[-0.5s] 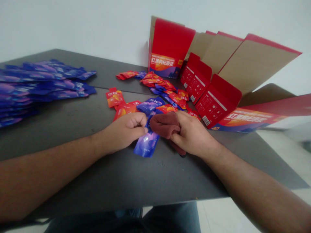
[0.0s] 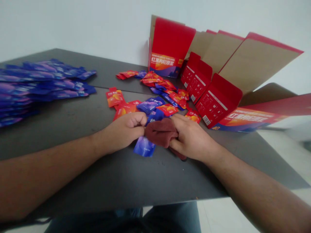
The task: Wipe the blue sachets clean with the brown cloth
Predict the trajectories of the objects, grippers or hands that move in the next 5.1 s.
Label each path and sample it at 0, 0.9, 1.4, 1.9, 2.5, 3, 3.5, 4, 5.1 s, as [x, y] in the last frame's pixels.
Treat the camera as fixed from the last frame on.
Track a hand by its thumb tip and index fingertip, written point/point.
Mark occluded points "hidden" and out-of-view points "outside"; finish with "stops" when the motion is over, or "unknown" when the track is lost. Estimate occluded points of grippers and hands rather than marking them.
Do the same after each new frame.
blue sachet: [148, 137] [150, 135] [151, 128] [152, 126] [148, 129] [151, 124] [151, 124] [148, 127] [151, 125]
brown cloth: [161, 133] [168, 122] [160, 134] [154, 151] [163, 130] [158, 146] [159, 143] [164, 129] [158, 139]
left hand: [148, 130]/[141, 131] [149, 131]/[142, 131] [149, 125]/[143, 129] [149, 123]/[144, 126] stops
right hand: [169, 135]/[166, 130] [170, 130]/[167, 123] [167, 139]/[165, 134] [165, 143]/[162, 140] [169, 136]/[167, 132] [166, 142]/[165, 140] [168, 141]/[166, 138] [170, 135]/[169, 131] [167, 139]/[165, 136]

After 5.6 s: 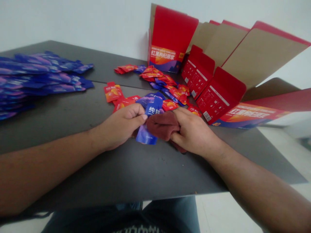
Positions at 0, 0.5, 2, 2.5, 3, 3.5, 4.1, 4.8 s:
brown cloth: [163, 126] [163, 125] [163, 125] [163, 125] [158, 139] [160, 131] [162, 127] [166, 121]
right hand: [168, 132]/[168, 127] [168, 132]/[167, 128] [169, 131]/[168, 126] [168, 131]/[168, 127] [167, 137]/[164, 132] [168, 133]/[167, 129] [168, 133]/[166, 128] [170, 129]/[168, 123]

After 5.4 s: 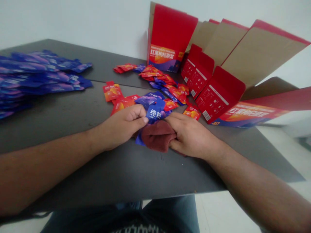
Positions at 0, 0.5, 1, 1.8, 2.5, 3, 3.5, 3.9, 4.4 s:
blue sachet: [151, 121] [150, 122] [151, 124] [151, 128] [151, 122] [151, 122] [150, 123] [150, 131] [150, 131]
brown cloth: [158, 135] [154, 146] [155, 143] [168, 115] [156, 141] [156, 141] [155, 146] [164, 121] [166, 118]
right hand: [167, 136]/[163, 130] [163, 142]/[160, 138] [163, 139]/[160, 135] [169, 124]/[164, 116] [164, 140]/[159, 134] [164, 139]/[158, 134] [163, 140]/[158, 135] [168, 127]/[164, 120] [168, 125]/[163, 117]

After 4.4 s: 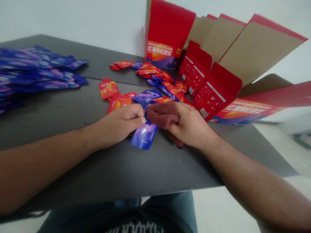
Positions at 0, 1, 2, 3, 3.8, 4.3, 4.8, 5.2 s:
blue sachet: [148, 128] [148, 128] [147, 129] [147, 125] [137, 137] [144, 132] [149, 129] [145, 134]
brown cloth: [163, 115] [165, 114] [163, 119] [167, 121] [171, 121] [175, 121] [177, 118] [161, 125]
left hand: [146, 120]/[140, 124] [147, 120]/[140, 124] [149, 119]/[141, 124] [146, 115]/[139, 119] [154, 128]/[154, 129] unknown
right hand: [166, 123]/[161, 114] [168, 122]/[162, 112] [169, 125]/[167, 120] [165, 124]/[163, 122] unknown

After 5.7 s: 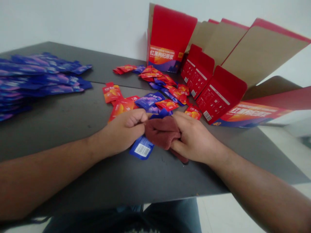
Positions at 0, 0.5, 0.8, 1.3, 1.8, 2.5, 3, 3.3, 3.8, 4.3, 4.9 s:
blue sachet: [146, 138] [149, 136] [149, 136] [149, 136] [148, 133] [151, 124] [149, 130] [150, 125] [150, 126] [147, 132] [149, 134]
brown cloth: [163, 132] [171, 117] [170, 117] [166, 121] [163, 127] [153, 150] [161, 133] [153, 154] [158, 139] [163, 130] [167, 122]
left hand: [150, 125]/[143, 130] [149, 126]/[142, 130] [149, 127]/[143, 130] [150, 125]/[144, 129] [147, 122]/[142, 124] stops
right hand: [170, 133]/[167, 128] [170, 124]/[162, 109] [170, 125]/[160, 110] [168, 129]/[161, 117] [167, 134]/[168, 130] [162, 143]/[159, 140] [168, 136]/[167, 133] [163, 143]/[160, 140] [167, 138]/[166, 135] [169, 135]/[169, 132] [171, 130]/[169, 124]

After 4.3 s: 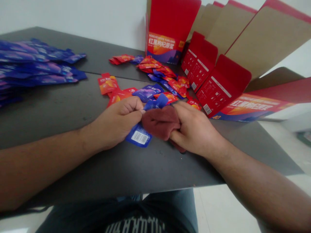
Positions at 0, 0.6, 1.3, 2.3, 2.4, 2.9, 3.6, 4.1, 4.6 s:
blue sachet: [145, 125] [147, 127] [146, 124] [146, 124] [146, 124] [147, 121] [149, 117] [146, 123] [146, 126]
brown cloth: [161, 122] [165, 114] [160, 124] [161, 121] [160, 124] [157, 129] [155, 135] [162, 121] [166, 114]
right hand: [167, 128]/[167, 124] [169, 123]/[168, 117] [167, 128]/[166, 123] [166, 128]/[166, 124] [165, 128]/[165, 125] [163, 131]/[164, 128] [163, 135]/[162, 132] [167, 127]/[168, 123] [168, 123]/[168, 116]

